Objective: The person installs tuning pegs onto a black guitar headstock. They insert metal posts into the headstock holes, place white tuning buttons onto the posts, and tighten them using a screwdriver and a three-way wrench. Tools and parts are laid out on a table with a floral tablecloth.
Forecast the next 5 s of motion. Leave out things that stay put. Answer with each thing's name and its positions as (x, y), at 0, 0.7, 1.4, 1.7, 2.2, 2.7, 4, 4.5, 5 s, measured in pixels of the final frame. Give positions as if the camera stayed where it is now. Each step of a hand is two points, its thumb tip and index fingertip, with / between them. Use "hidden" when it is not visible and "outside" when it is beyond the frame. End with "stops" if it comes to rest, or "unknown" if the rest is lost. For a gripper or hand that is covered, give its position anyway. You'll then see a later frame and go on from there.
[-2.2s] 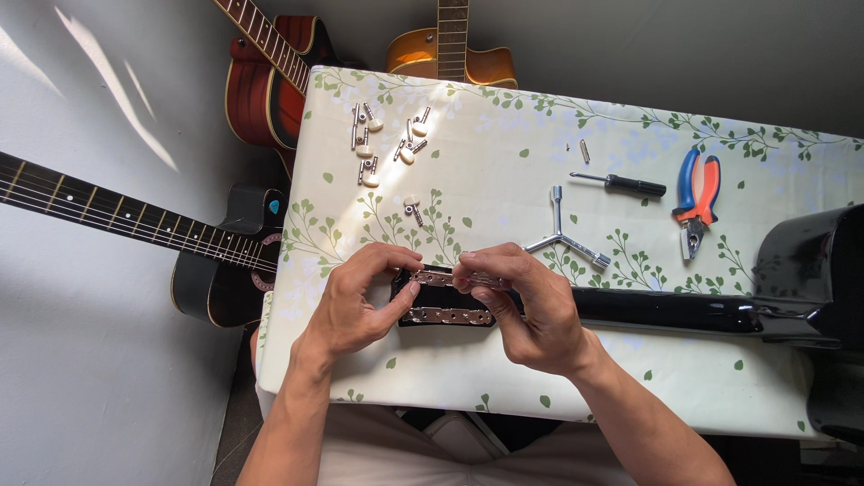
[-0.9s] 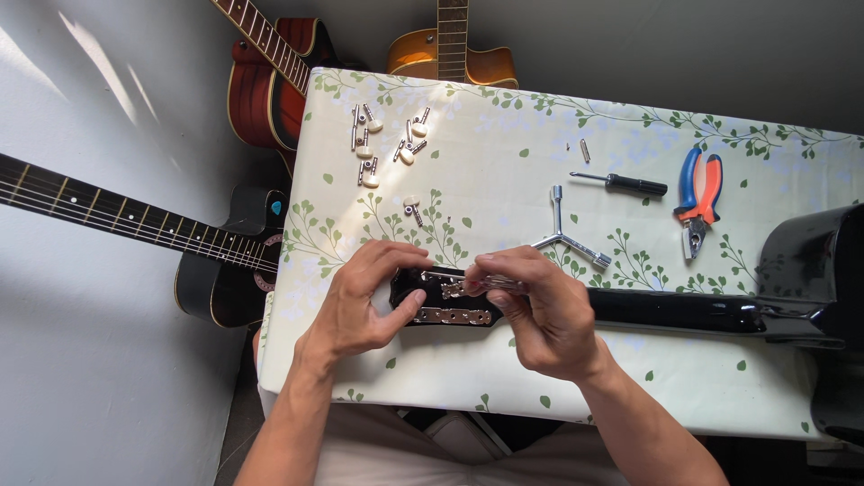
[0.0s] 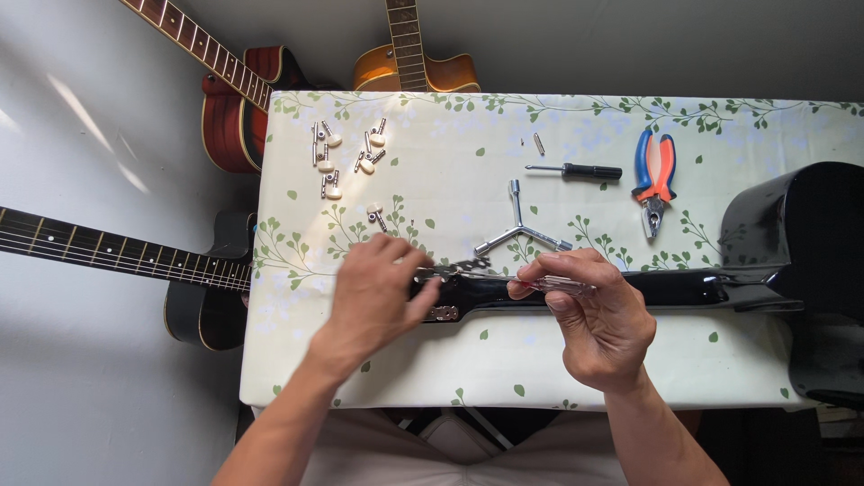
clear-handled screwdriver with red collar: (540, 283) (419, 276) (413, 276) (409, 277) (386, 274) (424, 277) (498, 237) (506, 398) (530, 378)
tiny metal screw: hidden hidden hidden hidden hidden hidden hidden (462, 386) (447, 358)
left hand: (435, 281)/(427, 270) (383, 285)/(386, 267) (382, 284)/(386, 268) (382, 286)/(385, 268) (381, 288)/(383, 271) (384, 288)/(388, 270) (370, 332)/(373, 328) (451, 386)/(460, 396) (432, 365)/(445, 361)
right hand: (554, 292)/(540, 261) (425, 284)/(408, 259) (420, 284)/(401, 261) (413, 283)/(394, 260) (358, 273)/(410, 271) (401, 261)/(438, 301) (479, 240)/(480, 235) (469, 395)/(462, 385) (553, 397)/(528, 389)

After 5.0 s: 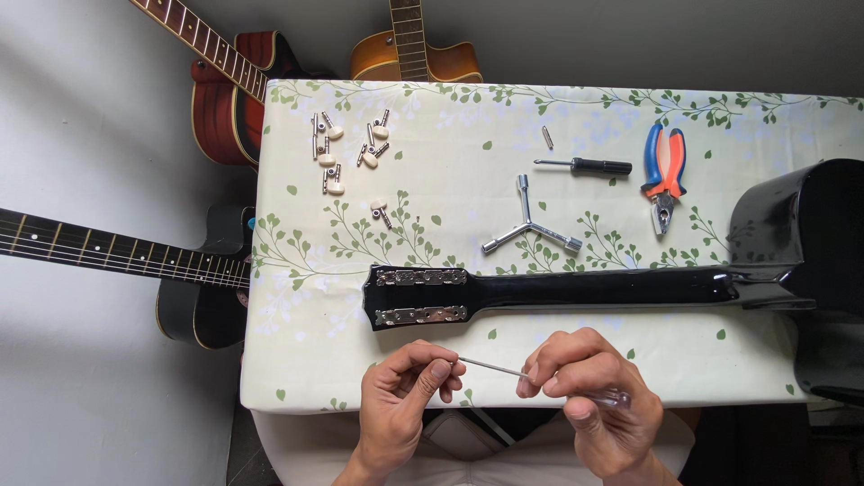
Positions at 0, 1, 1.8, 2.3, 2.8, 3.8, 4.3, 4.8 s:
clear-handled screwdriver with red collar: (553, 383) (579, 350) (542, 269) (523, 272) (519, 272) (499, 271) (497, 268) (495, 278)
left hand: (443, 365)/(455, 361) (433, 335)/(425, 311) (434, 277)/(444, 269) (433, 276)/(441, 269) (431, 276)/(439, 269) (438, 280)/(441, 270) (466, 278)/(464, 278) (402, 220)/(402, 216)
right hand: (580, 405)/(550, 394) (585, 357)/(595, 347) (531, 272)/(531, 259) (512, 273)/(509, 264) (510, 273)/(505, 262) (482, 262)/(527, 273) (492, 284)/(496, 264) (451, 282)/(520, 296)

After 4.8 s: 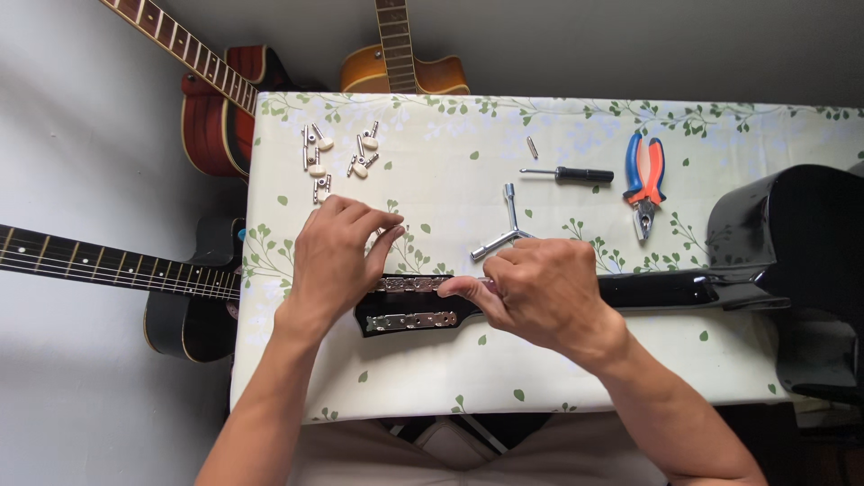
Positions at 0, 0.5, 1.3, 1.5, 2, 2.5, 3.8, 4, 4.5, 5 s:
clear-handled screwdriver with red collar: (486, 282) (492, 281) (538, 302) (538, 312) (540, 318) (537, 319) (469, 266) (470, 267) (465, 270) (454, 277)
left hand: (394, 229)/(395, 225) (404, 227)/(401, 224) (423, 318)/(430, 307) (425, 323)/(435, 313) (429, 322)/(435, 312) (430, 323)/(437, 313) (433, 273)/(440, 261) (431, 272)/(439, 261) (430, 270)/(439, 260) (408, 281)/(408, 282)
right hand: (443, 288)/(511, 300) (475, 248)/(473, 289) (539, 311)/(580, 280) (536, 321)/(574, 294) (539, 325)/(579, 298) (535, 322)/(570, 302) (469, 267)/(462, 236) (469, 270)/(461, 238) (463, 273)/(454, 246) (470, 276)/(445, 251)

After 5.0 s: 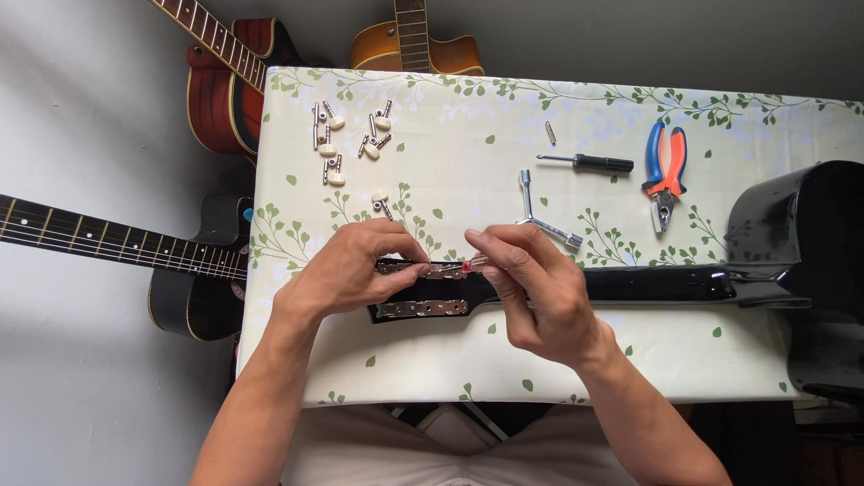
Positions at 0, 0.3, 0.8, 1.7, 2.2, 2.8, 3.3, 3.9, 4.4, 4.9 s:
clear-handled screwdriver with red collar: (475, 265) (483, 269) (479, 260) (588, 188) (518, 300) (536, 298) (518, 310) (537, 304) (533, 332) (526, 334)
glossy black unstrung guitar: (693, 283) (693, 283) (693, 283) (693, 283) (702, 284) (719, 283) (706, 287) (694, 287) stops
tiny metal screw: hidden hidden hidden hidden hidden hidden (459, 366) (378, 318) (431, 336) (434, 343)
left hand: (422, 268)/(422, 268) (418, 270)/(418, 270) (457, 270)/(451, 270) (404, 231)/(399, 229) (328, 265)/(347, 243) (457, 308)/(463, 294) (452, 371)/(455, 365) (371, 330)/(372, 315) (420, 341)/(411, 309) (427, 350)/(419, 317)
right hand: (492, 264)/(466, 238) (470, 270)/(502, 274) (469, 273)/(470, 244) (575, 197)/(569, 179) (499, 306)/(498, 270) (500, 296)/(509, 257) (493, 309)/(500, 274) (528, 306)/(511, 293) (576, 341)/(577, 319) (569, 339)/(567, 319)

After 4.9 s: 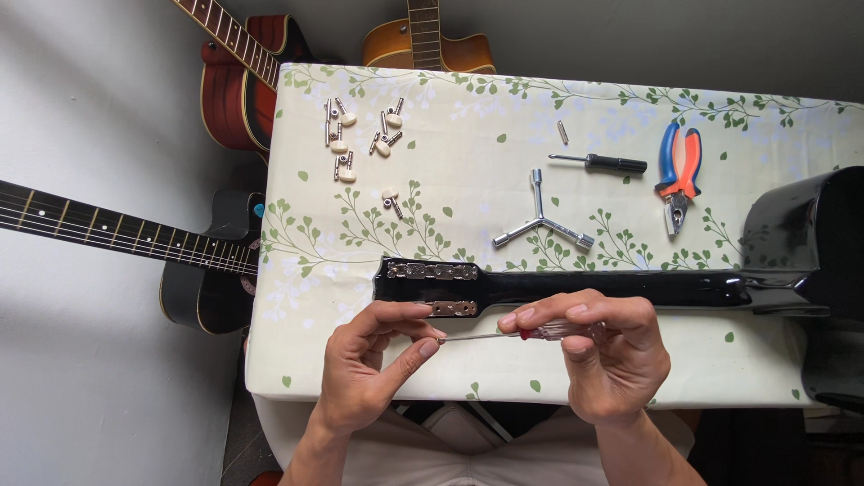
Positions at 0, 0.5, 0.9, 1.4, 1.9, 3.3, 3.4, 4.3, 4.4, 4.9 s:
clear-handled screwdriver with red collar: (535, 332) (472, 259) (454, 249) (447, 254) (448, 256) (445, 266) (444, 269) stops
left hand: (434, 347)/(426, 313) (427, 277)/(450, 239) (409, 260)/(435, 238) (407, 261)/(431, 241) (420, 264)/(428, 267) (404, 265)/(409, 251) (411, 274)/(417, 259) stops
right hand: (578, 339)/(577, 319) (477, 262)/(482, 246) (456, 249)/(449, 230) (448, 257)/(442, 242) (449, 261)/(442, 244) (473, 264)/(462, 265) (449, 274)/(467, 263) (440, 270)/(469, 258) (442, 282)/(464, 262) (440, 272)/(465, 262)

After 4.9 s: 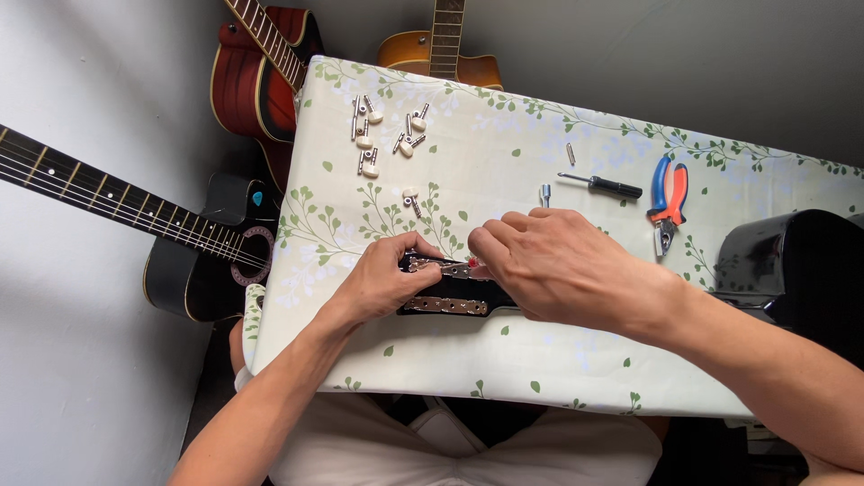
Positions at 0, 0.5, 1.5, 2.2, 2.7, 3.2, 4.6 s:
clear-handled screwdriver with red collar: (474, 263) (472, 263) (471, 261) (466, 265) (460, 268) (460, 263) (445, 257)
left hand: (438, 269)/(438, 257) (439, 269)/(438, 257) (437, 272)/(438, 268) (439, 271)/(437, 268) (438, 268)/(441, 264) (406, 269)/(422, 254) (408, 271)/(423, 256)
right hand: (477, 266)/(499, 259) (474, 263)/(508, 256) (485, 268)/(494, 269) (501, 274)/(491, 272) (512, 284)/(487, 275) (470, 260)/(479, 269) (449, 264)/(468, 255)

